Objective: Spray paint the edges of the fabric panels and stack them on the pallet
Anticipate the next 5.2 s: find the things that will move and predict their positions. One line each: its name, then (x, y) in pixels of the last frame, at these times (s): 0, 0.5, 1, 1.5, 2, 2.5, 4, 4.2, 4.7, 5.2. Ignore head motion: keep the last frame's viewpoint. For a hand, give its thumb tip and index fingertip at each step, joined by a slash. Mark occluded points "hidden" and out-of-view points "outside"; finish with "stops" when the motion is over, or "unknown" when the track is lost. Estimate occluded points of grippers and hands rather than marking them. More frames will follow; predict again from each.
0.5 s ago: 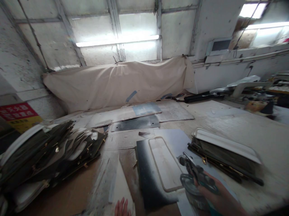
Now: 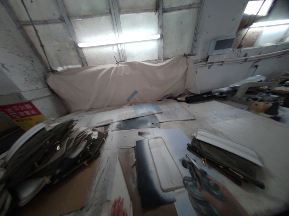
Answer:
spray gun with green hose: (199, 182) (186, 191) (179, 202) (193, 204) (204, 205) (198, 215) outside outside outside outside
right hand: (199, 189)/(200, 189) (186, 199)/(187, 201) (178, 207)/(180, 210) (193, 211)/(193, 213) (205, 212)/(206, 215) outside outside outside outside outside

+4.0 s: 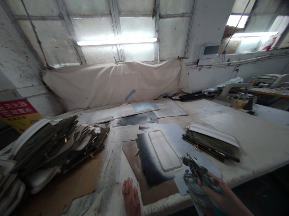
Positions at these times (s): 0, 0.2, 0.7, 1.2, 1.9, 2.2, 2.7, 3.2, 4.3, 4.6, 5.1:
spray gun with green hose: (200, 179) (202, 180) (191, 187) (191, 192) (216, 188) (215, 193) (200, 204) (212, 205) (221, 211) outside outside
left hand: (133, 189)/(132, 180) (134, 189)/(132, 180) (133, 190)/(132, 180) (133, 193)/(132, 183) (139, 194)/(137, 183) (139, 196)/(137, 184) (138, 197)/(136, 185) (139, 197)/(136, 186) (141, 196)/(137, 186) stops
right hand: (198, 185)/(203, 187) (202, 185)/(206, 189) (194, 196)/(192, 192) (191, 200)/(191, 199) (217, 195)/(213, 190) (216, 204)/(211, 195) (203, 212)/(199, 208) (213, 214)/(208, 209) outside/(215, 211) outside outside

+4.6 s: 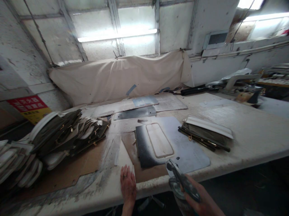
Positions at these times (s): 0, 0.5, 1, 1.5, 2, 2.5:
spray gun with green hose: (181, 183) (188, 184) (201, 185) (188, 189) (180, 194) (192, 189)
right hand: (181, 189)/(177, 186) (187, 190)/(184, 186) (199, 191)/(196, 187) (188, 195)/(185, 193) (180, 198)/(177, 195) (191, 193)/(189, 193)

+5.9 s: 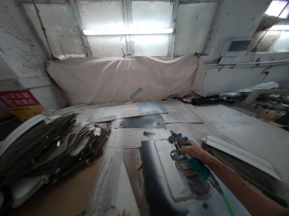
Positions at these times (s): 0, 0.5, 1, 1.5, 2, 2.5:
spray gun with green hose: (190, 164) (187, 167) (202, 188) outside outside outside
right hand: (182, 150)/(180, 150) (179, 155)/(178, 155) (191, 173)/(191, 173) (217, 207)/(214, 205) outside outside

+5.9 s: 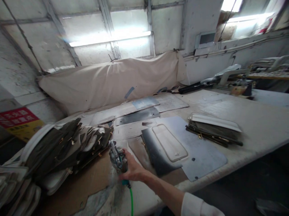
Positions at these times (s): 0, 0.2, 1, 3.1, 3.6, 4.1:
gray-blue and black masking board: (186, 146) (186, 146) (195, 141) hidden hidden hidden
right hand: (119, 182)/(123, 150) (158, 170)/(154, 158) (213, 171)/(202, 168) unknown

